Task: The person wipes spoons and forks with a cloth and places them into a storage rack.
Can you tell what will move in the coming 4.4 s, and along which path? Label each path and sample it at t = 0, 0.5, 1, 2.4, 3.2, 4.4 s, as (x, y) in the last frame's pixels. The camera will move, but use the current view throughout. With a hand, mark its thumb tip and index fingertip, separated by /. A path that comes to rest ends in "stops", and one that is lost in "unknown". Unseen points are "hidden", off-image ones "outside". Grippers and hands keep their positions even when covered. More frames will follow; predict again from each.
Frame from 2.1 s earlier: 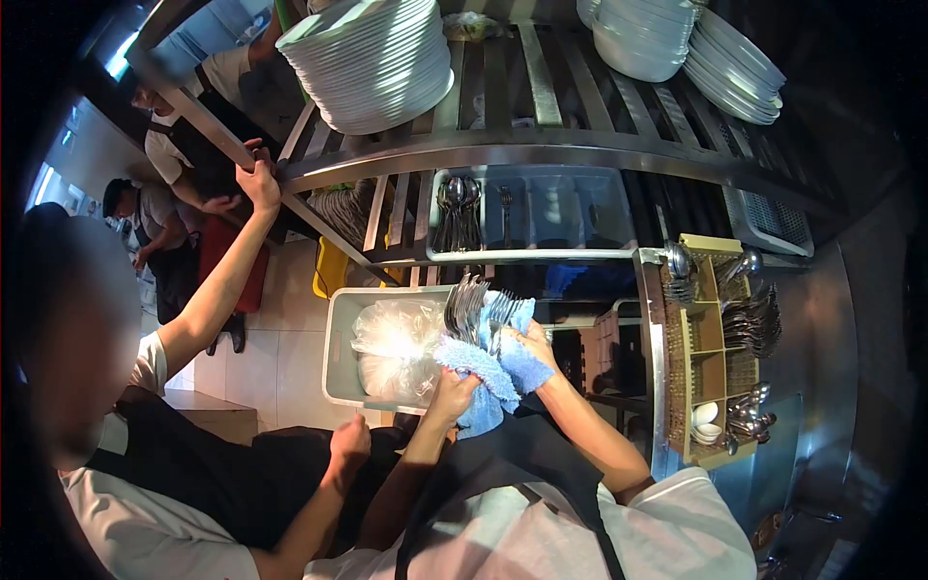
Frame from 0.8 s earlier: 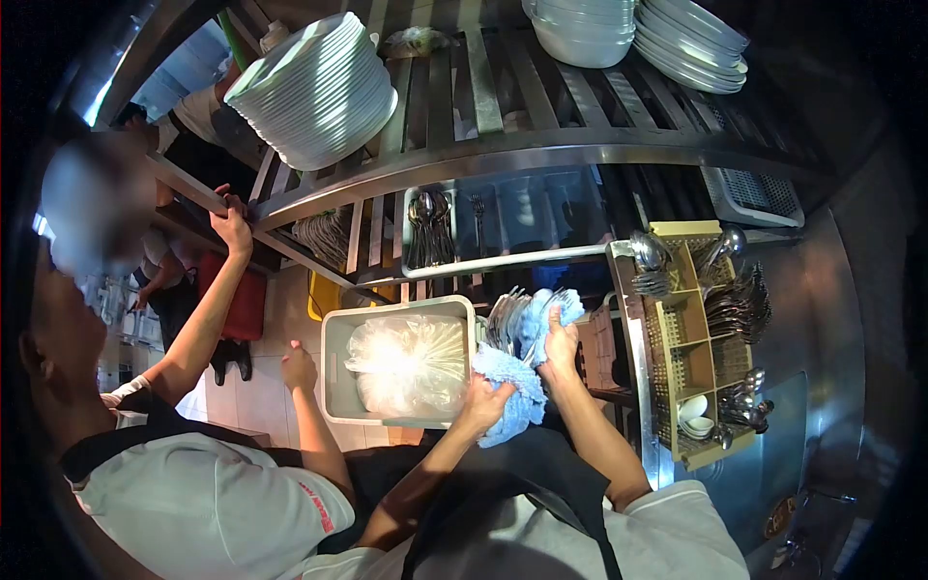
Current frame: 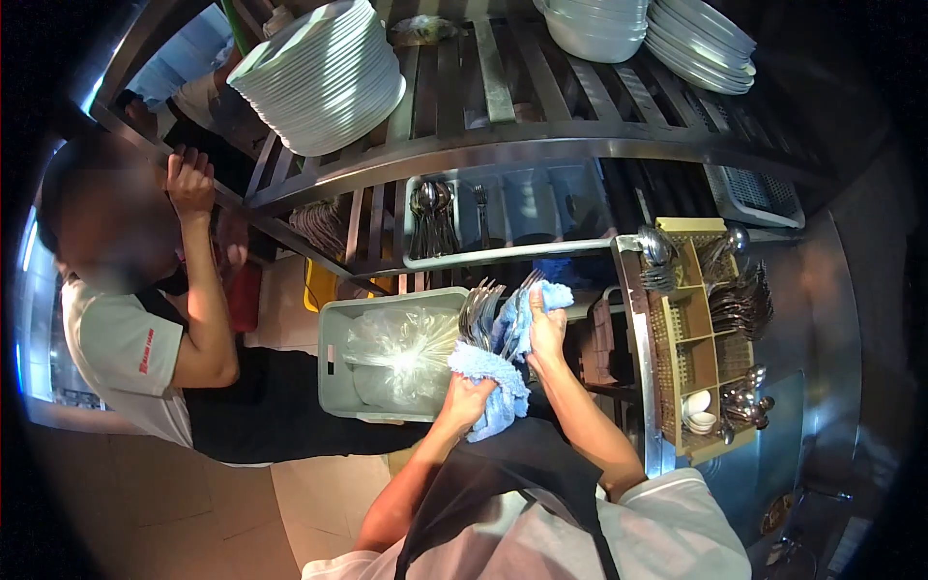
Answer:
blue cloth: (502, 365) (475, 365) (470, 352) (444, 335) (435, 349) (437, 346)
bunch of metal forks: (484, 320) (460, 316) (430, 338) (422, 292) (422, 300) (387, 316)
left hand: (495, 380)/(500, 376) (471, 377)/(478, 373) (438, 392)/(444, 389) (439, 337)/(445, 335) (433, 349)/(441, 344) (409, 364)/(417, 361)
right hand: (535, 288)/(530, 293) (499, 276)/(497, 279) (573, 252)/(543, 251) (470, 268)/(472, 257) (454, 277)/(458, 280) (456, 304)/(452, 297)

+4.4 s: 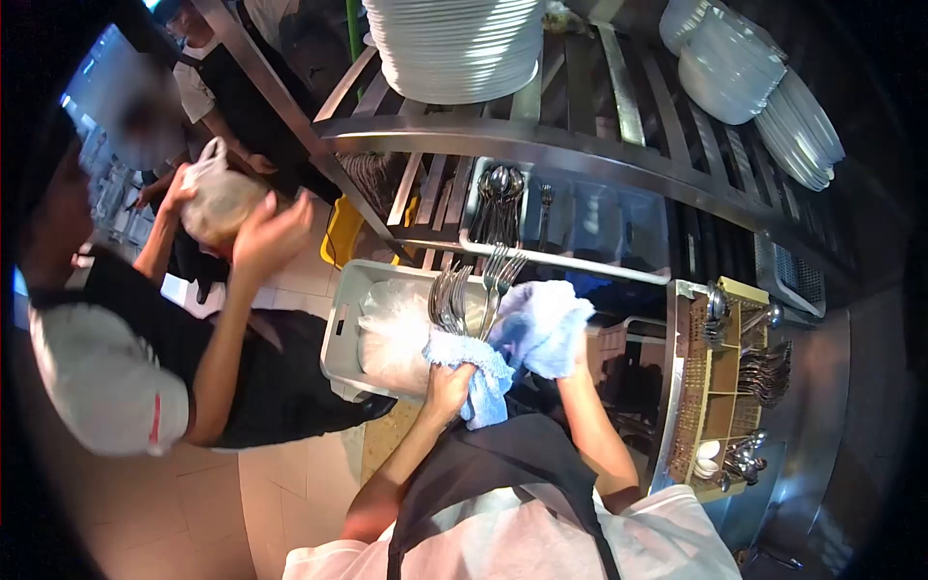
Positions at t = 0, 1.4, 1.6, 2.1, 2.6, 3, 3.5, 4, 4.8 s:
blue cloth: (508, 348) (492, 343) (485, 341) (495, 345) (491, 347) (511, 334) (506, 342) (510, 337) (503, 324)
bunch of metal forks: (458, 303) (469, 291) (469, 292) (473, 294) (468, 294) (473, 299) (478, 295) (480, 292) (477, 284)
left hand: (473, 361)/(481, 359) (485, 351)/(492, 346) (487, 355)/(493, 349) (489, 357)/(494, 352) (485, 354)/(490, 346) (488, 361)/(494, 360) (498, 357)/(502, 355) (495, 354)/(498, 359) (497, 345)/(504, 343)
right hand: (541, 310)/(532, 300) (503, 280)/(488, 283) (508, 273)/(493, 276) (522, 297)/(524, 288) (509, 299)/(509, 301) (517, 291)/(522, 277) (522, 288)/(521, 273) (529, 278)/(531, 257) (517, 259)/(519, 244)

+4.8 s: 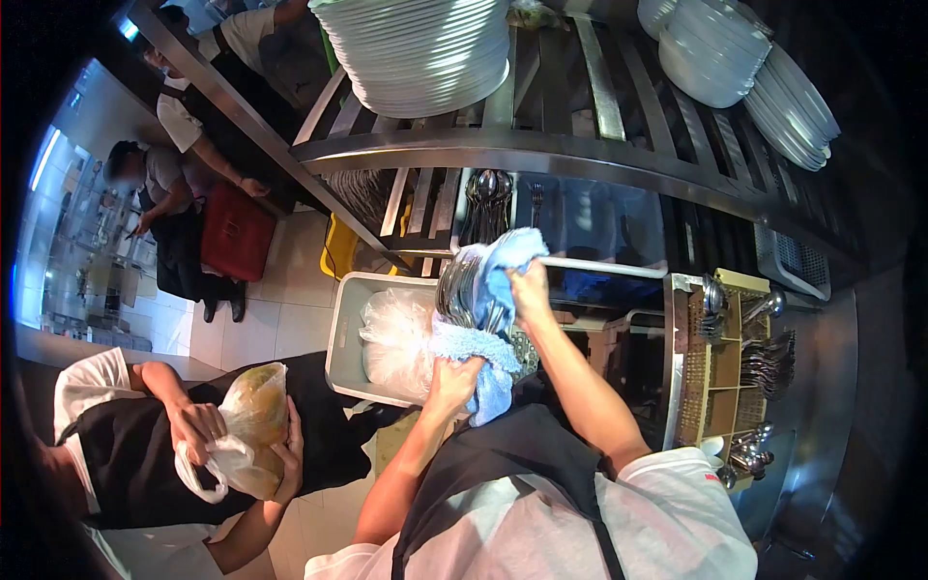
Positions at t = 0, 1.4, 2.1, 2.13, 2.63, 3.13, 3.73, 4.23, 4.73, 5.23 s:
blue cloth: (490, 333) (490, 337) (503, 340) (505, 340) (504, 348) (504, 350) (505, 334) (489, 350) stops
few metal forks: hidden (505, 259) (499, 259) (499, 259) (503, 262) (502, 266) (521, 235) (535, 212) stops
right hand: (502, 267)/(503, 251) (505, 280)/(497, 279) (538, 284)/(499, 279) (540, 286)/(502, 279) (531, 297)/(499, 296) (520, 307)/(510, 311) (536, 251)/(525, 256) (500, 312)/(492, 305) (506, 315)/(504, 304) (514, 318)/(512, 303)

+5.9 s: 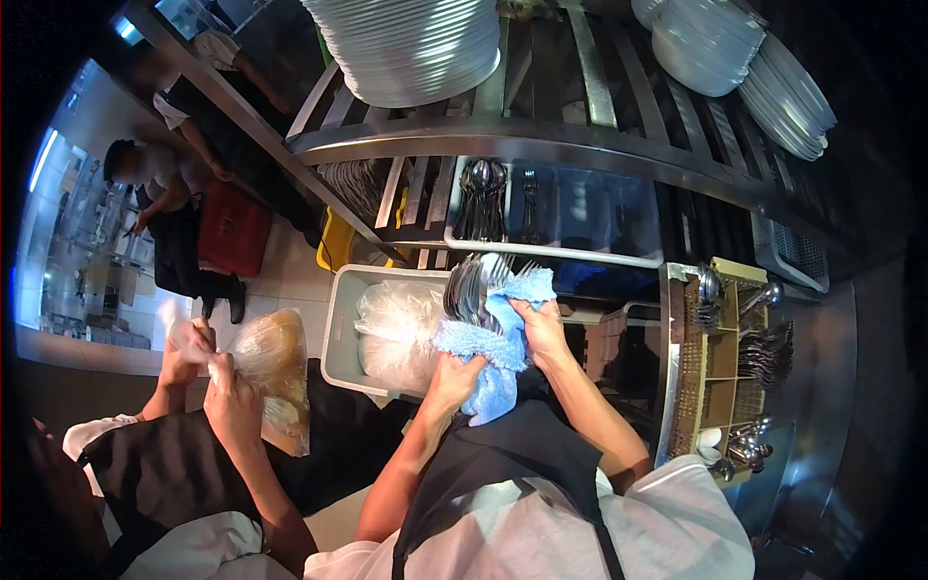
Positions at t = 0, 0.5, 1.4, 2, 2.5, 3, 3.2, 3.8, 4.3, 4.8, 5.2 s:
blue cloth: (493, 342) (490, 329) (478, 337) (479, 324) (481, 318) (478, 335) (473, 337) (469, 341) (488, 327) (464, 340) (461, 342)
bunch of metal forks: (465, 293) (459, 290) (457, 288) (447, 285) (445, 285) (433, 283) (438, 279) (434, 291) (435, 298) (440, 282) (434, 284)
few metal forks: hidden hidden hidden hidden hidden (471, 264) (479, 257) (482, 248) (504, 220) (519, 201) (519, 201)
left hand: (484, 355)/(491, 343) (480, 352)/(486, 344) (480, 343)/(483, 331) (472, 345)/(481, 337) (467, 349)/(476, 345) (460, 342)/(467, 335) (465, 337)/(470, 323) (463, 342)/(471, 342) (451, 344)/(461, 342) (455, 336)/(460, 328) (453, 340)/(455, 327)
right hand: (507, 298)/(508, 286) (492, 263)/(497, 258) (493, 277)/(487, 279) (484, 263)/(483, 258) (499, 237)/(502, 234) (505, 266)/(492, 274) (476, 284)/(471, 281) (468, 310)/(466, 305) (532, 232)/(511, 249) (455, 297)/(456, 291) (459, 293)/(460, 286)

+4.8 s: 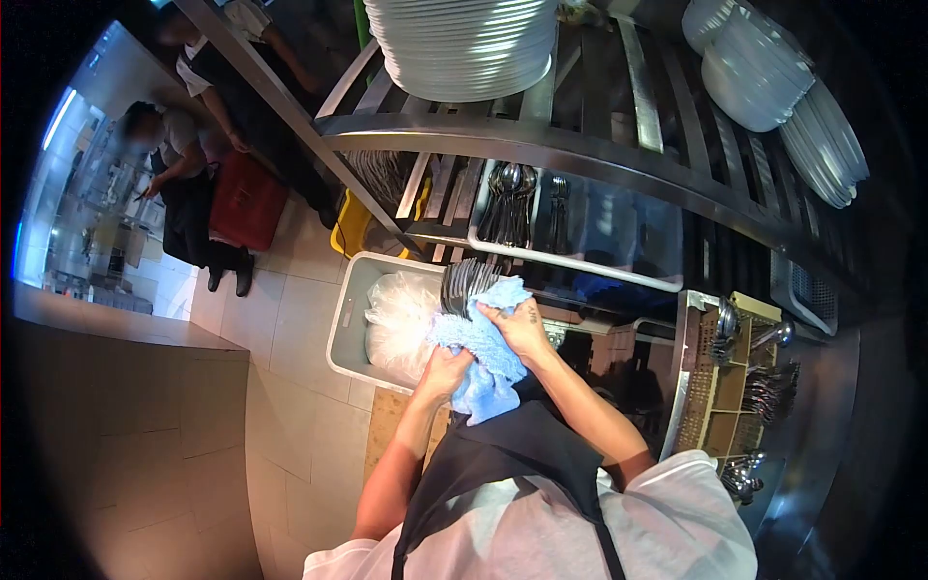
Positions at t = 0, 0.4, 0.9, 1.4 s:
blue cloth: (484, 351) (481, 352) (483, 342) (478, 331)
left hand: (475, 345)/(481, 337) (474, 349)/(476, 336) (472, 353)/(476, 345) (469, 347)/(475, 356)
right hand: (481, 307)/(482, 300) (486, 304)/(487, 296) (500, 283)/(498, 276) (494, 263)/(497, 253)

